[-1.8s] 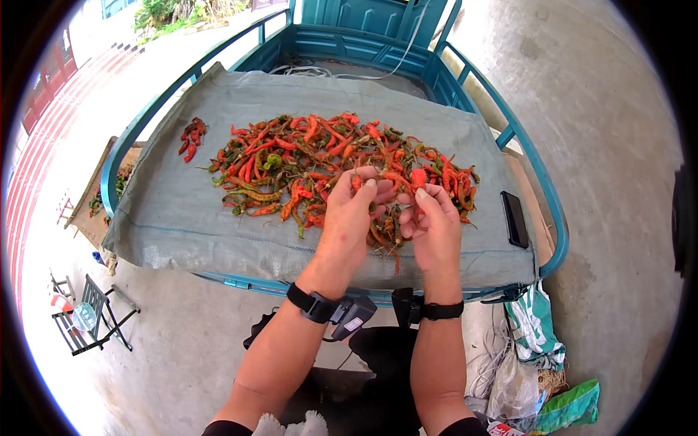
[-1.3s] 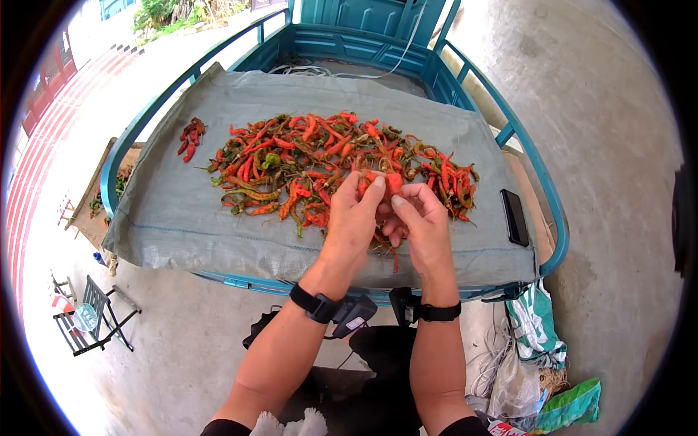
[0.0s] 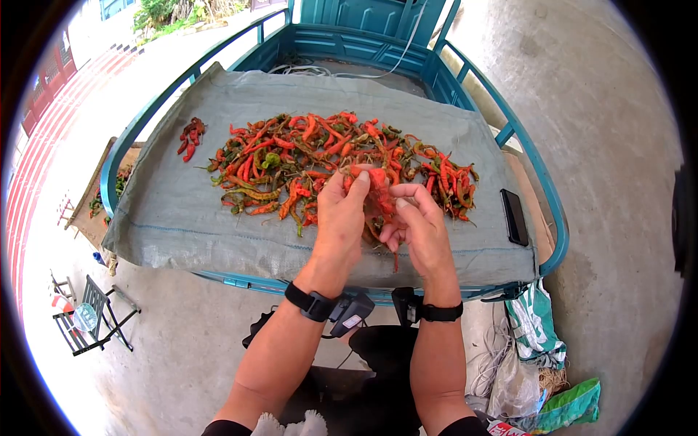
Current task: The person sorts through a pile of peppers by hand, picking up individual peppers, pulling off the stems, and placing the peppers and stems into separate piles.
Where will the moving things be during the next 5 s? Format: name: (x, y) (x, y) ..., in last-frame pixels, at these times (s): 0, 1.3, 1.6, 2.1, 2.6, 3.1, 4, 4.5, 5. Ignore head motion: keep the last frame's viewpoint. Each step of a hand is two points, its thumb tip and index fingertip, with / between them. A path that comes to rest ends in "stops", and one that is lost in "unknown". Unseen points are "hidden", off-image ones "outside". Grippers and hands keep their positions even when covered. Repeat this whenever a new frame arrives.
bunch of red chili peppers: (375, 187) (363, 183) (367, 184) (373, 183) (375, 187) (379, 193) (404, 203) (429, 207) (449, 209)
left hand: (363, 172)/(373, 169) (355, 173)/(360, 165) (359, 173)/(366, 166) (361, 178)/(366, 166) (361, 179)/(367, 167) (371, 182)/(379, 173) (399, 210)/(401, 203) (413, 216)/(418, 209) (377, 179)/(384, 173)
right hand: (399, 200)/(391, 193) (401, 200)/(412, 186) (379, 212)/(393, 189) (390, 203)/(395, 199) (393, 208)/(398, 211) (398, 204)/(405, 203) (405, 204)/(412, 200) (422, 204)/(427, 202) (460, 197)/(460, 195)

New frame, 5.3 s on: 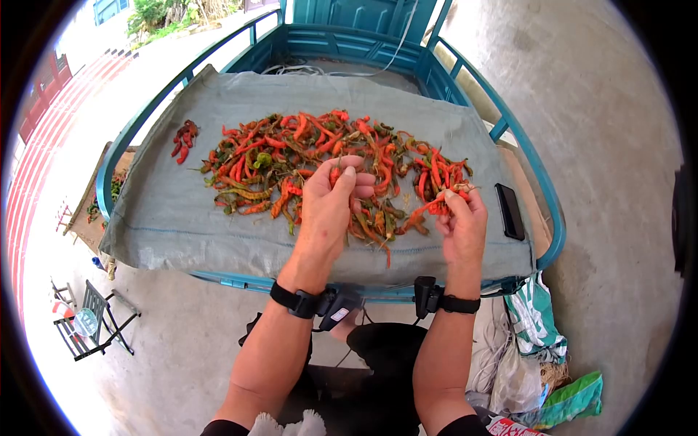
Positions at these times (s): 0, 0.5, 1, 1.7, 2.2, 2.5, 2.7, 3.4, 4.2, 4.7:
bunch of red chili peppers: (445, 202) (421, 131) (408, 133) hidden hidden hidden hidden hidden hidden hidden
handful of green and orange chili peppers: (336, 177) (333, 175) (324, 171) (342, 179) (359, 185) (358, 202) (354, 201) (378, 206) (385, 200) (398, 197)
left hand: (351, 167)/(358, 159) (347, 165)/(354, 158) (335, 161)/(343, 153) (329, 167)/(348, 153) (342, 173)/(364, 159) (349, 173)/(373, 170) (346, 170)/(370, 172) (365, 177)/(384, 176) (370, 175)/(391, 170) (358, 170)/(389, 177)
right hand: (449, 190)/(452, 189) (418, 117)/(422, 119) (406, 123)/(412, 123) (385, 139)/(375, 141) (401, 163)/(400, 160) (433, 159)/(430, 159) (449, 167)/(447, 166) (379, 204)/(383, 198) (377, 198)/(383, 194) (392, 188)/(400, 182)

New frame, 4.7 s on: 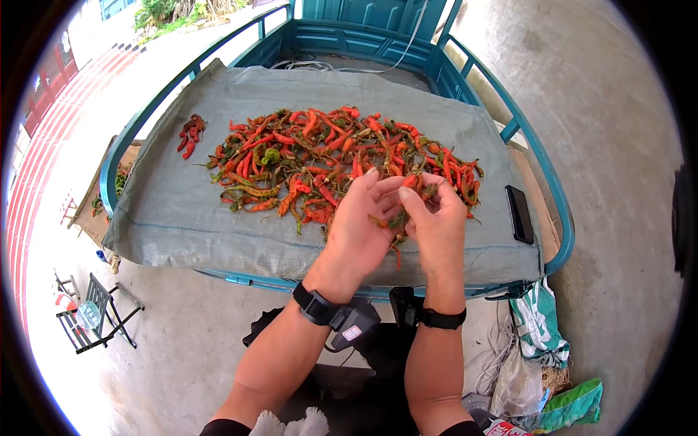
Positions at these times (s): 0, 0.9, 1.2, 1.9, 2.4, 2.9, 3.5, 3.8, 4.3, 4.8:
handful of green and orange chili peppers: (410, 198) (404, 201) (437, 198) (426, 199) (463, 197) (452, 194) (436, 196) (435, 183) (437, 182) (436, 189)
thin pepper stem: hidden hidden (442, 182) (419, 187) (361, 153) (351, 154) (349, 154) (348, 152) (336, 149) hidden
left hand: (369, 170)/(401, 177) (371, 174)/(410, 148) (382, 169)/(393, 162) (410, 196)/(409, 189) (361, 162)/(357, 156) (350, 161)/(339, 160) (345, 160)/(337, 159) (343, 159)/(336, 158) (333, 155)/(324, 153) (291, 196)/(278, 189)
right hand: (404, 190)/(413, 183) (384, 202)/(392, 196) (423, 197)/(430, 188) (407, 207)/(419, 195) (448, 192)/(459, 188) (442, 197)/(453, 182) (430, 203)/(438, 185) (428, 189)/(437, 171) (435, 189)/(439, 169) (426, 196)/(436, 182)

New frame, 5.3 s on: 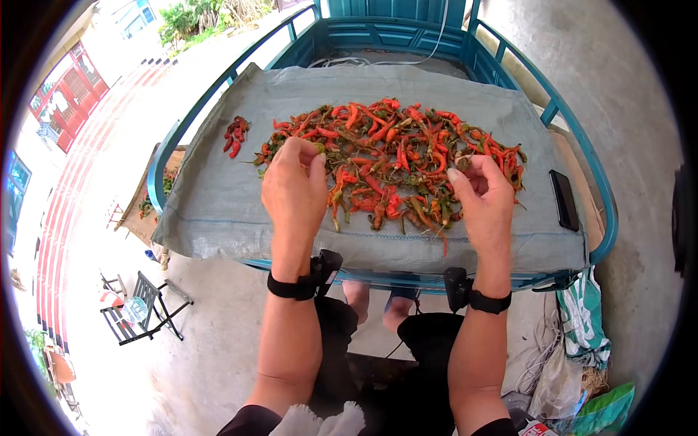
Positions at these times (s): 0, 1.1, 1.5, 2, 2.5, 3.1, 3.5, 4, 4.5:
left hand: (319, 157)/(311, 154) (254, 138)/(251, 138) (273, 135)/(271, 134) (306, 133)/(305, 133) (327, 135)/(324, 131) (329, 137)/(326, 135) (337, 136)/(335, 135) (341, 137)/(340, 135) (342, 138)/(341, 134)
right hand: (451, 174)/(461, 165) (356, 208)/(358, 194) (351, 208)/(351, 199) (496, 182)/(503, 166) (493, 189)/(498, 174) (495, 179)/(503, 155) (493, 183)/(502, 167) (521, 175)/(528, 168) (513, 188)/(522, 172)

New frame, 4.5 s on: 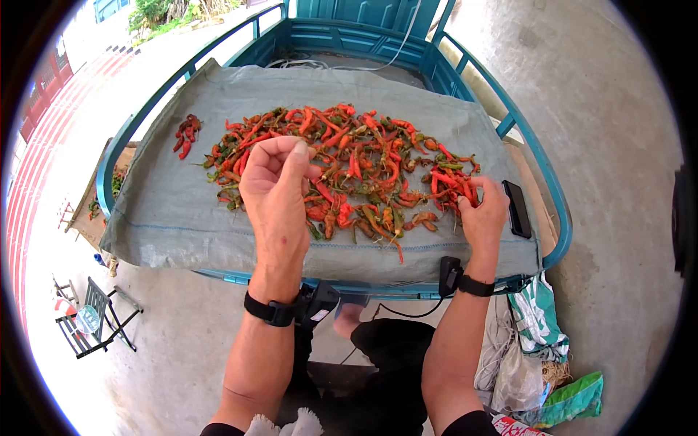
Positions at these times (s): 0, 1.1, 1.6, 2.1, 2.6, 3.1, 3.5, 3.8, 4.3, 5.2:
bunch of red-orange chili peppers: hidden (474, 178) (480, 173) (506, 177) (490, 167) (427, 158) (421, 160) (431, 167) (442, 171) (406, 183)
left hand: (299, 144)/(298, 141) (299, 144)/(297, 143) (349, 165)/(346, 163) (358, 171)/(356, 169) (379, 186)/(377, 180) (406, 203)/(398, 187) (404, 193)/(393, 187) (398, 190)/(391, 190) (382, 183)/(376, 186) (377, 177)/(372, 181)
right hand: (467, 198)/(477, 183) (479, 184)/(482, 179) (480, 175)/(475, 171) (504, 173)/(501, 169) (491, 160)/(486, 154) (429, 156)/(421, 149) (424, 159)/(417, 153) (436, 164)/(430, 159) (447, 169)/(443, 162) (411, 180)/(399, 176)

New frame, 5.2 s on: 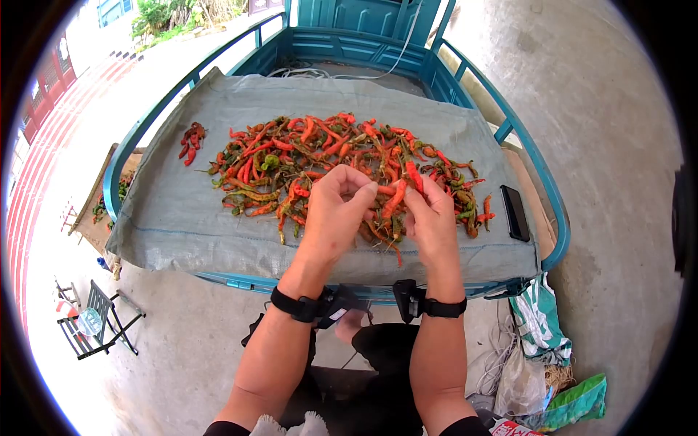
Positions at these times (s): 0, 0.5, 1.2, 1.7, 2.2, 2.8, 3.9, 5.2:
bunch of red-orange chili peppers: (402, 189) (424, 180) (396, 177) (373, 178) (384, 182) (372, 180) (370, 181) (389, 184)
left hand: (375, 183)/(370, 187) (374, 192)/(379, 175) (392, 181)/(390, 169) (379, 177)/(377, 178) (385, 182)/(385, 180) (377, 180)/(374, 181) (377, 177)/(372, 185) (387, 186)/(389, 194)
right hand: (408, 186)/(396, 183) (429, 175)/(417, 170) (399, 180)/(388, 174) (412, 182)/(407, 178) (393, 206)/(385, 192) (382, 201)/(376, 193) (381, 196)/(380, 188) (392, 198)/(391, 197)

